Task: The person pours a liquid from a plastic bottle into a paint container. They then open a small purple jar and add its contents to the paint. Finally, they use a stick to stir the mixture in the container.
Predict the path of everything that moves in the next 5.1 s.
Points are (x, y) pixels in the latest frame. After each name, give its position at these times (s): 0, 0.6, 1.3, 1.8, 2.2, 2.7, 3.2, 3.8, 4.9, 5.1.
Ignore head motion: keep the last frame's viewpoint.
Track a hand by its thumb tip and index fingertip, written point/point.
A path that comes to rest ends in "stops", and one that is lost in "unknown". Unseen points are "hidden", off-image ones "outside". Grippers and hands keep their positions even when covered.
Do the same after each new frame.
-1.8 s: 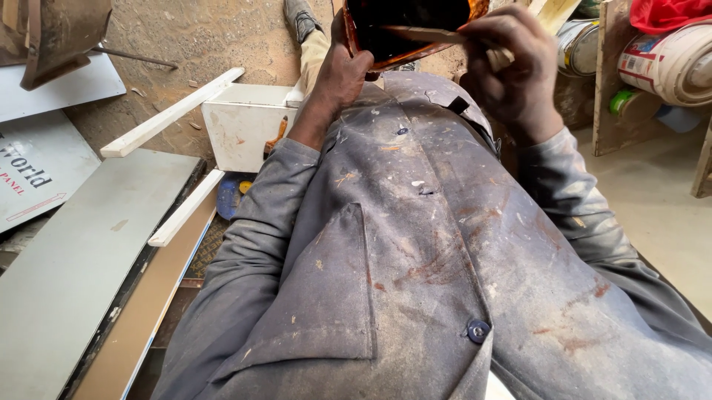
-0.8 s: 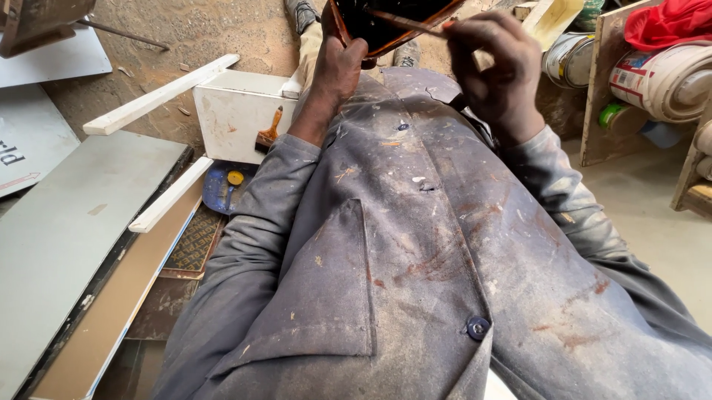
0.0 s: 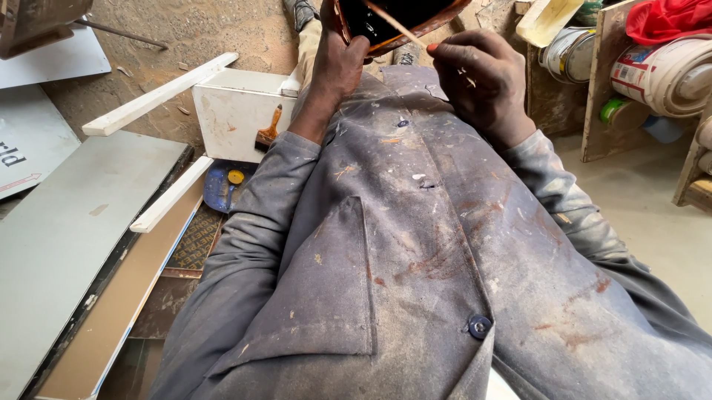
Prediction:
orange-stained plastic paint container: (395, 18) (395, 26) (387, 11) outside outside outside outside outside outside (419, 14)
flat wooden stirring stick: (400, 27) (405, 35) (409, 43) outside (386, 37) outside (375, 24) outside (502, 0) (462, 33)
left hand: (360, 41)/(346, 5) (352, 45)/(336, 8) (344, 41)/(319, 6) (341, 38)/outside (343, 54)/(334, 36) (342, 43)/outside (351, 42)/(361, 29) (357, 37)/(364, 44) (409, 61)/(388, 59) (416, 75)/(398, 71)
right hand: (436, 54)/(430, 49) (522, 3)/(520, 13) (444, 51)/(439, 46) (483, 1)/outside (420, 59)/(411, 51) outside (410, 54)/(404, 47) outside (531, 30)/(531, 17) (479, 75)/(476, 58)

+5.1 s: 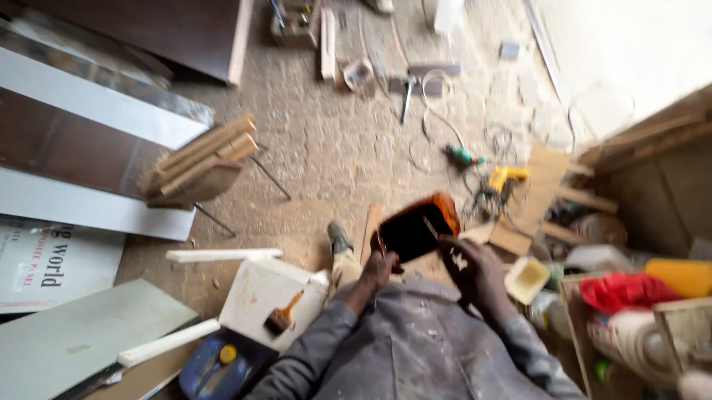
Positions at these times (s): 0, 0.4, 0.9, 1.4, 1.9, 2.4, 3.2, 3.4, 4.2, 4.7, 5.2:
orange-stained plastic paint container: (415, 229) (403, 228) (386, 227) (366, 220) (352, 192) (345, 184) (392, 218) (388, 214) (393, 184) (393, 192) (392, 192)
flat wooden stirring stick: (434, 230) (404, 248) (407, 222) (340, 229) (324, 186) (317, 176) (402, 219) (414, 209) (418, 187) (392, 196) (378, 212)
left hand: (410, 258)/(400, 261) (387, 256)/(394, 264) (371, 258)/(361, 248) (354, 244)/(357, 244) (328, 209)/(321, 190) (325, 199)/(320, 183) (385, 239)/(380, 246) (378, 231)/(381, 243) (374, 206)/(359, 192) (371, 229)/(361, 216) (370, 225)/(369, 222)
right hand: (445, 255)/(442, 243) (426, 257)/(417, 246) (422, 230)/(416, 219) (354, 238)/(345, 232) (330, 190)/(325, 179) (322, 186)/(322, 169) (406, 223)/(408, 217) (422, 208)/(424, 204) (430, 197)/(429, 185) (398, 214)/(391, 202) (397, 223)/(388, 210)

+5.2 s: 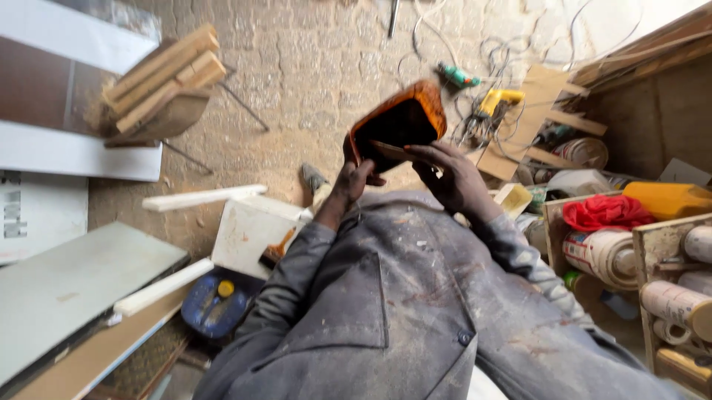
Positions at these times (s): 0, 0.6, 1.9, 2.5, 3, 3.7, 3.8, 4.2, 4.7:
orange-stained plastic paint container: (396, 124) (399, 133) (401, 138) (400, 136) (402, 140) (402, 143) stops
flat wooden stirring stick: (394, 151) (437, 131) (416, 146) (418, 149) (436, 140) (410, 162) (427, 153) (445, 147) (400, 178)
left hand: (374, 163)/(370, 158) (378, 167)/(364, 153) (376, 178)/(362, 160) (378, 172)/(382, 179) (380, 174)/(378, 180) (380, 178)/(374, 165) (382, 179)/(372, 168) (381, 179)/(382, 183) (382, 178)/(372, 154)
right hand: (415, 163)/(406, 149) (448, 144)/(443, 131) (429, 165)/(422, 154) (438, 159)/(432, 146) (447, 156)/(444, 143) (433, 171)/(425, 161) (447, 163)/(440, 153) (459, 158)/(455, 147) (417, 190)/(409, 179)

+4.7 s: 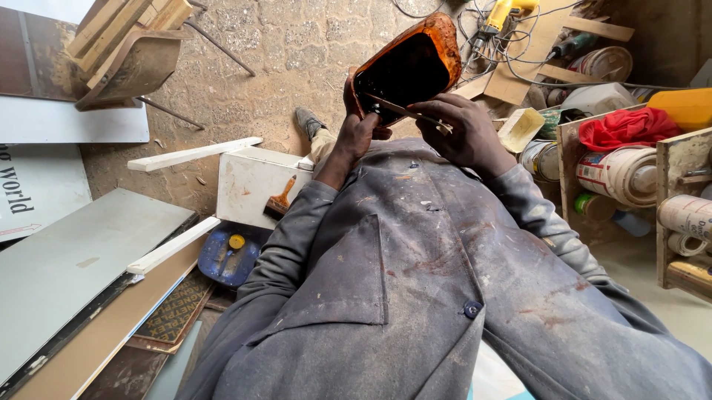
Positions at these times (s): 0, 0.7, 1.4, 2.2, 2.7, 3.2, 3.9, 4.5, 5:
flat wooden stirring stick: (398, 109) (444, 72) (431, 84) (400, 111) (457, 71) (408, 98) (456, 68) (409, 105) (453, 68)
left hand: (379, 113)/(365, 87) (380, 115)/(352, 79) (390, 118)/(387, 119) (381, 122)/(372, 106) (391, 118)/(389, 116) (393, 118)/(392, 129) (393, 111)/(393, 124) (388, 119)/(388, 122) (395, 115)/(392, 120)
right hand: (419, 121)/(409, 109) (459, 87)/(452, 76) (457, 90)/(445, 80) (425, 120)/(413, 113) (479, 83)/(467, 68) (431, 113)/(420, 104) (475, 81)/(463, 65) (435, 112)/(422, 100) (470, 81)/(457, 68)

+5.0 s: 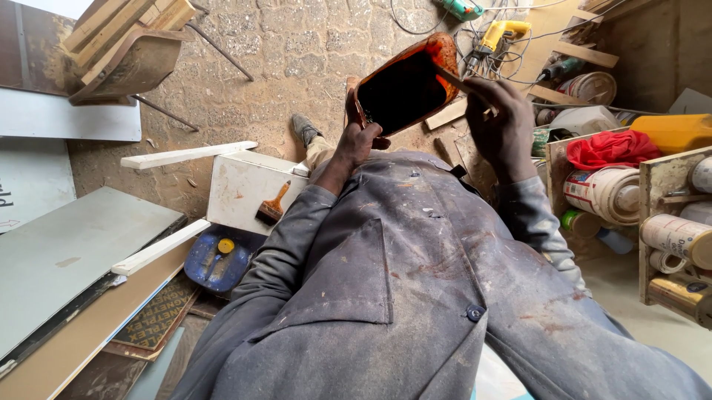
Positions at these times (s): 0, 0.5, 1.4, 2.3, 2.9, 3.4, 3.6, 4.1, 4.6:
orange-stained plastic paint container: (405, 87) (406, 84) (403, 82) (375, 81) (367, 62) (372, 74) (367, 72) (382, 75) (387, 77)
flat wooden stirring stick: (454, 81) (397, 115) (416, 88) (422, 72) outside outside outside (428, 75) (387, 113)
left hand: (396, 123)/(392, 129) (390, 128)/(381, 123) (397, 109)/(379, 117) (361, 114)/(329, 91) (356, 100)/(335, 79) (360, 108)/(337, 94) (357, 102)/(353, 103) (365, 117)/(341, 101) (368, 119)/(347, 104)
right hand: (469, 94)/(458, 81) (423, 127)/(410, 121) (433, 114)/(424, 99) (456, 70)/(448, 55) outside unknown

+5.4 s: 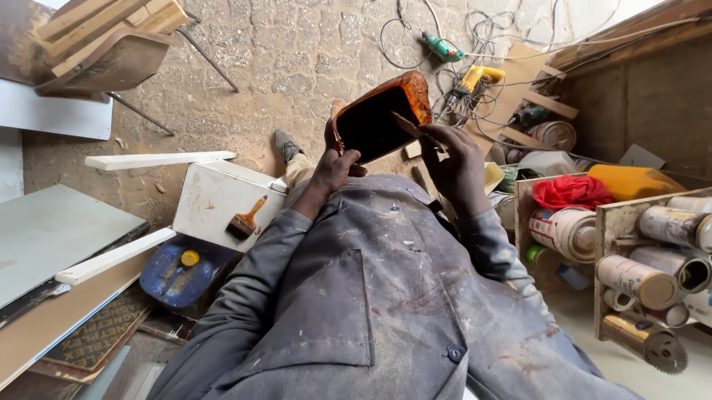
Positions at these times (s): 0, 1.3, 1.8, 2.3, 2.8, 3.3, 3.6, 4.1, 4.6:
orange-stained plastic paint container: (380, 118) (389, 123) (387, 122) (386, 128) (385, 125) (387, 128) (386, 127) (385, 125) (394, 130)
flat wooden stirring stick: (412, 127) (400, 138) (411, 134) (413, 133) (383, 153) (429, 130) (399, 139) (402, 144) (430, 130)
left hand: (356, 156)/(336, 139) (366, 160)/(345, 142) (361, 162)/(345, 145) (374, 161)/(350, 141) (362, 163)/(341, 147) (370, 163)/(346, 144) (365, 160)/(343, 143) (369, 161)/(356, 155) (370, 162)/(357, 151)
right hand: (421, 137)/(418, 128) (412, 154)/(409, 147) (432, 143)/(427, 132) (420, 153)/(417, 141) (409, 165)/(400, 155) (448, 144)/(442, 133) (412, 163)/(404, 155) (424, 154)/(418, 146) (439, 148)/(435, 139)

